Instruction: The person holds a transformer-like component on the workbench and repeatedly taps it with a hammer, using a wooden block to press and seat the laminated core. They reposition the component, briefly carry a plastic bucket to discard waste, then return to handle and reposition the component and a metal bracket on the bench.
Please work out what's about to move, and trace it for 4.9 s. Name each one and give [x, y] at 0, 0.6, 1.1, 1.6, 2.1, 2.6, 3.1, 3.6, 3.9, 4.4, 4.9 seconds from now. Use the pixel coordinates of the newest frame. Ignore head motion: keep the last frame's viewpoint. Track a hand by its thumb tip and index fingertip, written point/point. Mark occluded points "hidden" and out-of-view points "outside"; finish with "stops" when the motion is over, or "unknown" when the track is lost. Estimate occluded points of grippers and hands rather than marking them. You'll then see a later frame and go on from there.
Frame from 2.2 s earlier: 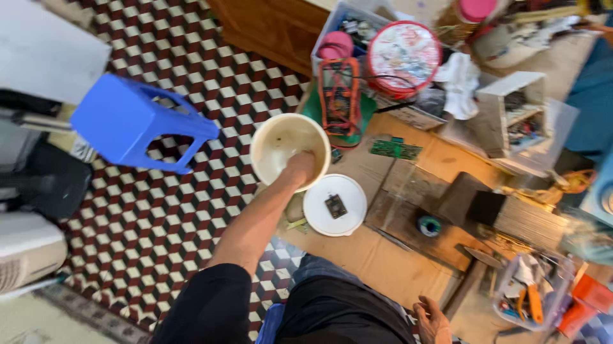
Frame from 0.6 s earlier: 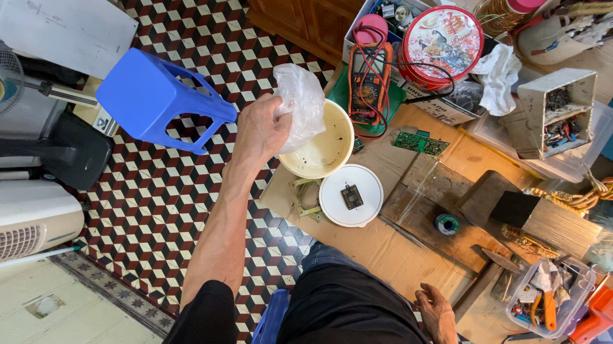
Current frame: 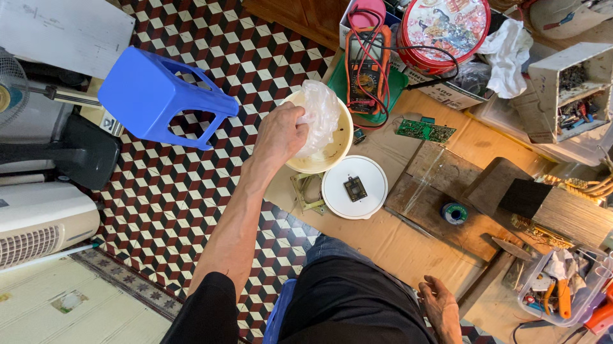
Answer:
cream plastic bucket: [316, 136] [313, 131] [288, 139] [379, 275] outside outside outside outside outside outside outside
clear plastic bag: [318, 117] [326, 142] [302, 151] [391, 295] outside outside outside outside outside outside outside
left hand: [303, 123]/[302, 117] [328, 170]/[329, 161] [301, 183]/[305, 169] [357, 321]/[371, 313] outside outside outside outside outside outside outside
right hand: [420, 278]/[422, 271] [416, 271]/[417, 264] [404, 266]/[408, 257] [437, 325]/[447, 311] outside outside outside outside outside outside outside

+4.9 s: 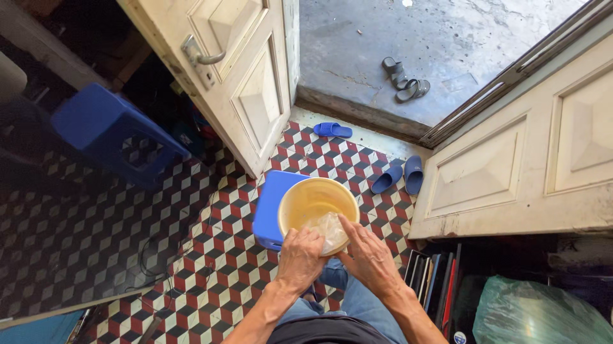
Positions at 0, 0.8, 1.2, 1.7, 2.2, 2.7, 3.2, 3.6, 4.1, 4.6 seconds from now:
cream plastic bucket: [319, 216] [440, 45] outside outside outside outside outside outside outside [421, 69]
clear plastic bag: [327, 231] [440, 45] outside outside outside outside outside [464, 4] [441, 7] [451, 55]
left hand: [331, 253]/[324, 246] [430, 57]/[426, 56] outside/[436, 12] outside outside outside outside outside/[457, 8] [444, 8]/[436, 20] [420, 45]/[437, 44]
right hand: [339, 254]/[343, 214] [433, 85]/[459, 48] [482, 10]/[492, 8] outside outside outside outside outside outside/[493, 0] [389, 63]/[395, 65]

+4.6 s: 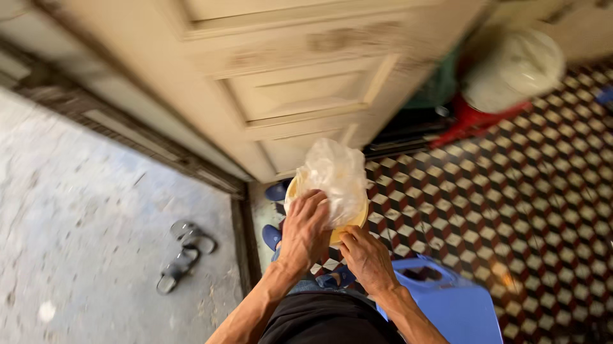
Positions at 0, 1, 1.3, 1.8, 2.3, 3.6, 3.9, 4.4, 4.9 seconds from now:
cream plastic bucket: [327, 206] [573, 161] outside outside outside outside outside outside outside
clear plastic bag: [331, 180] [594, 162] outside stops
left hand: [324, 222]/[326, 202] [605, 160]/[602, 150] outside outside outside outside outside outside outside
right hand: [341, 247]/[343, 238] [573, 187]/[585, 182] outside outside outside outside outside outside outside

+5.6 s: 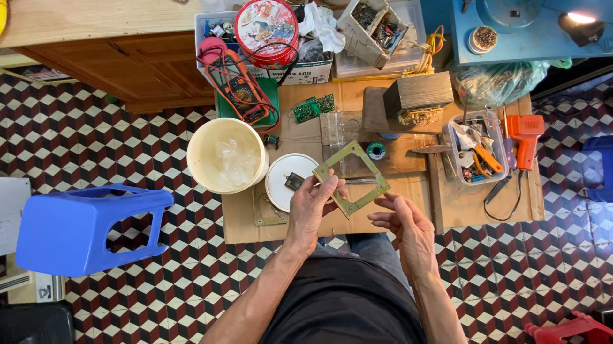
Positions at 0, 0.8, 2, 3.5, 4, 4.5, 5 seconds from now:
square metal bracket: [351, 178] [415, 131] [393, 123] [385, 125] [368, 138] [375, 130] [367, 125]
transformer with wires: [419, 96] [419, 96] [419, 96] [419, 96] [419, 96] [419, 96] [433, 79]
left hand: [332, 179]/[334, 173] [401, 129]/[399, 122] [383, 129]/[381, 122] [375, 130]/[382, 130] [367, 135]/[371, 138] [371, 122]/[376, 132] [362, 120]/[370, 127]
right hand: [401, 202]/[384, 196] [454, 144]/[443, 136] [423, 150]/[411, 145] [419, 150]/[407, 147] [410, 160]/[398, 157] [445, 113]/[452, 104] [406, 88]/[456, 45]

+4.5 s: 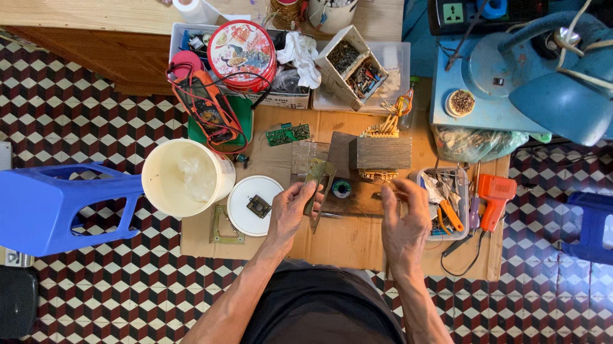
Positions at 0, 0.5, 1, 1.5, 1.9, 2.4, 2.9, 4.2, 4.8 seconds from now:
square metal bracket: [319, 189] [315, 179] [338, 149] [342, 148] [366, 112] [380, 103] [390, 103] [377, 129] [379, 127]
transformer with wires: [380, 155] [386, 140] [382, 140] [382, 140] [381, 144] [386, 146] [381, 140] [382, 149] [381, 140]
left hand: [312, 184]/[321, 190] [307, 177]/[318, 181] [320, 146]/[325, 145] [325, 145]/[330, 144] [346, 119]/[349, 116] [360, 102]/[366, 105] [369, 102]/[375, 102] [347, 148]/[352, 134] [355, 141]/[357, 130]
right hand: [382, 192]/[395, 181] [359, 149]/[414, 118] [366, 161]/[411, 114] [365, 160]/[409, 116] [387, 140]/[424, 112] [419, 119]/[425, 103] [401, 116]/[404, 105] [408, 127]/[406, 127] [360, 158]/[420, 116]

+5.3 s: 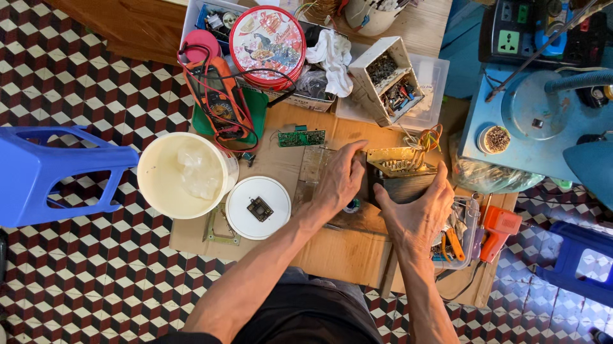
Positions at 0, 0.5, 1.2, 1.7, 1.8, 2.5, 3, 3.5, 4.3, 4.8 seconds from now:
square metal bracket: [397, 161] [382, 157] [379, 162] [380, 166] [380, 167] [393, 165] [396, 166] [383, 169] [364, 176] [352, 171]
transformer with wires: [404, 182] [393, 171] [385, 176] [386, 180] [387, 181] [398, 177] [401, 177] [390, 182] [371, 191] [362, 186]
left hand: [360, 165]/[364, 145] [342, 168]/[343, 157] [354, 155]/[353, 169] [354, 160]/[354, 166] [357, 159]/[356, 156] [365, 156]/[363, 149] [366, 156]/[364, 148] [358, 161]/[357, 152] [340, 168]/[339, 162] [333, 165]/[335, 167]
right hand: [377, 190]/[445, 164] [370, 188]/[428, 148] [362, 199]/[414, 165] [362, 207]/[427, 170] [362, 209]/[430, 170] [371, 206]/[438, 172] [374, 205]/[440, 170] [365, 212]/[434, 179] [349, 219]/[415, 184] [340, 212]/[407, 182]

